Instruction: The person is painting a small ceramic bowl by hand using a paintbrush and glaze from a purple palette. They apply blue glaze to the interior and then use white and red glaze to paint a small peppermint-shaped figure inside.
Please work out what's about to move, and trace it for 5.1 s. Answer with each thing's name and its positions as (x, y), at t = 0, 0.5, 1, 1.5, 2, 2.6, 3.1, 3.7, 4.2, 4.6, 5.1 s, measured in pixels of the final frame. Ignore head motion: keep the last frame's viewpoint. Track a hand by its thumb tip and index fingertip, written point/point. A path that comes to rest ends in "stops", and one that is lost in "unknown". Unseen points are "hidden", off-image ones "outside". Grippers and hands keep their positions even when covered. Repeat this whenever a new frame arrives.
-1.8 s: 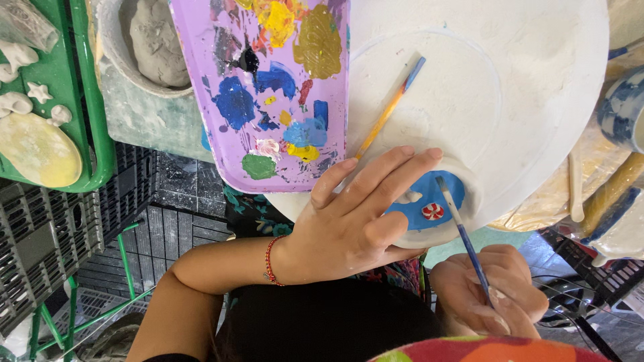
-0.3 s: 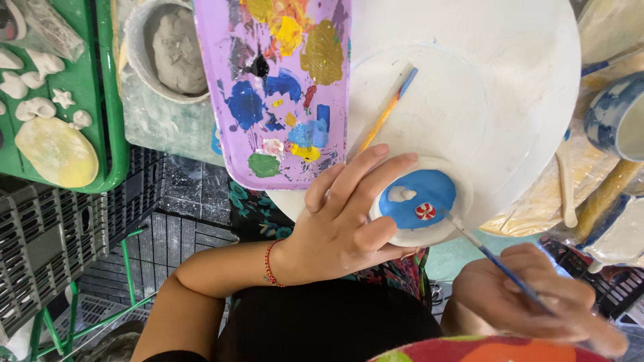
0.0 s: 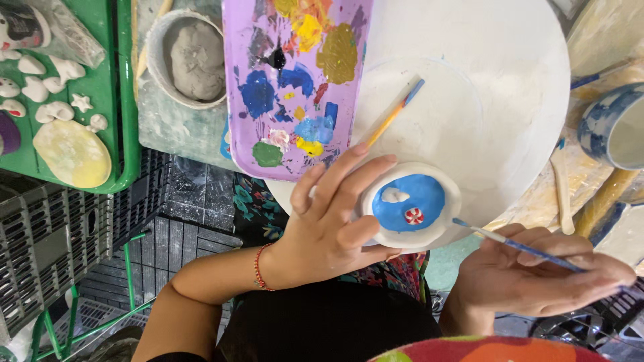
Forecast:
blue-handled paintbrush: (533, 252) (541, 229) (532, 232) (537, 239) (449, 195) (435, 214) (437, 225) (438, 227) (434, 230) (426, 225) (444, 234)
left hand: (406, 249)/(361, 229) (378, 243)/(337, 237) (388, 246)/(353, 219) (399, 243)/(360, 220) (398, 241)/(367, 233) (389, 238)/(370, 230) (395, 237)/(371, 225) (391, 238)/(371, 226) (393, 237)/(373, 225) (389, 236)/(371, 227) (394, 237)/(375, 229)
right hand: (527, 230)/(606, 276) (510, 223)/(601, 242) (570, 255)/(548, 218) (603, 283)/(592, 247) (414, 177)/(420, 170) (399, 193)/(409, 185) (405, 193)/(422, 195) (401, 195)/(410, 188) (395, 197)/(408, 192) (397, 202)/(418, 189) (415, 211)/(439, 198)

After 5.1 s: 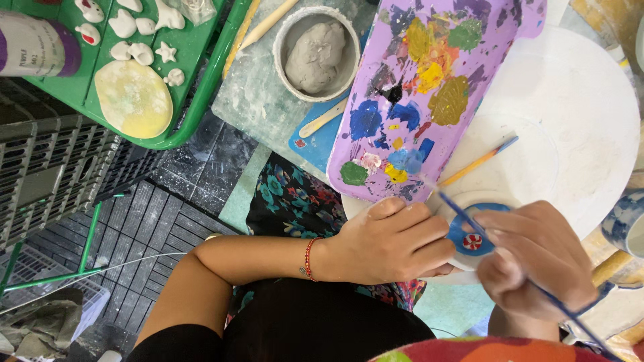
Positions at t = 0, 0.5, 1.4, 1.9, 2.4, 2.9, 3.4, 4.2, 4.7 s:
blue-handled paintbrush: (518, 269) (477, 309) (459, 288) (463, 291) (457, 290) (466, 292) (460, 301) (471, 288) (477, 289)
left hand: (448, 260)/(435, 249) (456, 262)/(416, 242) (462, 263)/(411, 245) (465, 259)/(415, 243) (460, 259)/(414, 240) (464, 261)/(414, 242) (458, 260)/(413, 242) (465, 261)/(417, 237) (466, 261)/(418, 238)
right hand: (499, 243)/(511, 236) (480, 317)/(489, 319) (458, 288)/(475, 301) (458, 291)/(482, 309) (451, 289)/(474, 304) (471, 291)/(487, 306) (448, 290)/(477, 315) (472, 301)/(486, 305) (492, 306)/(497, 309)

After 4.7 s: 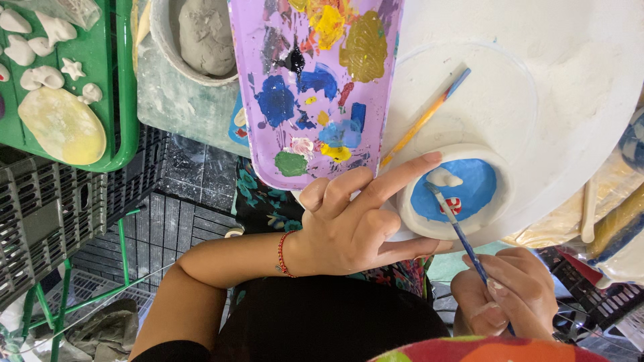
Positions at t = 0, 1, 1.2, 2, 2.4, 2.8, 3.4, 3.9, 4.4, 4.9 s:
blue-handled paintbrush: (475, 261) (467, 265) (460, 274) (457, 268) (451, 263) (449, 263) (553, 292) (501, 272) (502, 269) (514, 269)
small white ceramic bowl with blue interior: (454, 192) (454, 191) (455, 191) (455, 191) (453, 190) (456, 190) (453, 179) (462, 173) stops
purple paint palette: (316, 51) (316, 51) (316, 51) (316, 51) (316, 51) (316, 51) (314, 59) (303, 87) (303, 96) (303, 96)
round white turntable: (461, 79) (461, 79) (461, 79) (461, 79) (461, 79) (461, 79) (450, 90) (454, 96) stops
left hand: (447, 237)/(379, 224) (443, 234)/(384, 223) (441, 234)/(385, 221) (445, 236)/(385, 222) (443, 234)/(381, 223) (437, 234)/(383, 225) (414, 233)/(418, 201) (454, 237)/(446, 197) (471, 231)/(454, 180) (466, 228)/(446, 188)
right hand: (493, 279)/(500, 281) (458, 259)/(483, 284) (447, 274)/(473, 291) (457, 280)/(475, 287) (449, 261)/(469, 285) (453, 262)/(467, 286) (599, 308)/(580, 287) (524, 295)/(512, 256) (529, 292)/(508, 248) (540, 289)/(526, 250)

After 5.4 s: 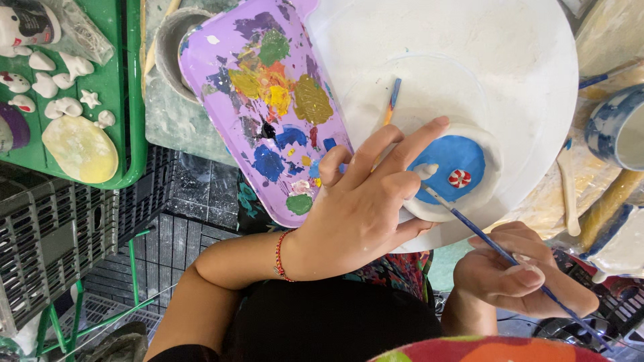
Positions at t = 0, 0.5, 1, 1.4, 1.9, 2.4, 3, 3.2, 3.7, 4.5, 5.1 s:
blue-handled paintbrush: (511, 261) (527, 269) (505, 241) (479, 209) outside outside (467, 212) (456, 207) (463, 209) (473, 217) (449, 248)
small white ceramic bowl with blue interior: (449, 172) (448, 172) (465, 191) stops
purple paint palette: (274, 111) (274, 111) (274, 111) (274, 111) (292, 170) (302, 171) (291, 140) (282, 135) (284, 129) (290, 122) (290, 119)
left hand: (433, 224)/(403, 191) (429, 226)/(401, 192) (439, 276)/(461, 266) (314, 267)/(305, 272) (242, 189)/(177, 132) (238, 189)/(174, 127) (216, 155)/(160, 115) (204, 152)/(155, 120) (206, 148)/(166, 103) (213, 143)/(174, 102) (213, 140)/(175, 95)
right hand: (537, 266)/(553, 262) (556, 274)/(555, 262) (612, 283)/outside (500, 233)/(515, 184) outside outside (481, 219)/(481, 204) (475, 215)/(484, 196) (489, 215)/(496, 190) (488, 230)/(497, 205) (456, 232)/(462, 231)

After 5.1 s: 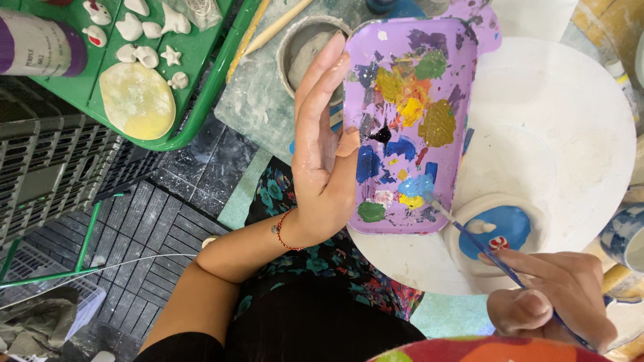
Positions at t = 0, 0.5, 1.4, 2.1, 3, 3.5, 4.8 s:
blue-handled paintbrush: (513, 277) (526, 272) (519, 259) (527, 257) (517, 278) (520, 272) (527, 263)
left hand: (352, 122)/(342, 71) (352, 121)/(339, 62) (356, 123)/(341, 88) (353, 122)/(344, 89) (355, 123)/(347, 90) (355, 122)/(348, 92) (355, 124)/(352, 102)
right hand: (529, 264)/(525, 264) (543, 259)/(535, 274) (545, 263)/(543, 249) (539, 253)/(526, 260) (524, 264)/(532, 238) (520, 267)/(521, 252) (520, 253)/(512, 251)

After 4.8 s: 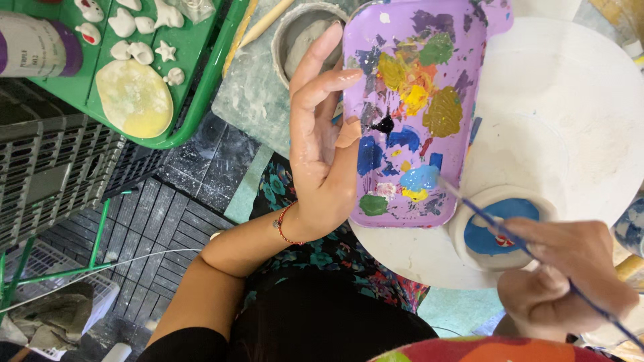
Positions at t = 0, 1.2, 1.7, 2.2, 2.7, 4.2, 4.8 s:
blue-handled paintbrush: (538, 258) (543, 244) (540, 269) (514, 276) (529, 270) hidden (531, 318)
purple paint palette: (412, 112) (412, 108) (411, 115) (410, 114) (411, 112) (399, 107) (399, 107)
left hand: (354, 115)/(350, 92) (353, 113)/(352, 87) (356, 116)/(352, 87) (356, 118)/(353, 88) (360, 115)/(357, 87) (487, 280)/(530, 270) (488, 279)/(536, 269)
right hand: (532, 248)/(523, 245) (551, 237)/(547, 229) (552, 260)/(539, 249) (528, 264)/(516, 252) (528, 258)/(527, 249) (544, 284)/(587, 345) (513, 294)/(563, 345)

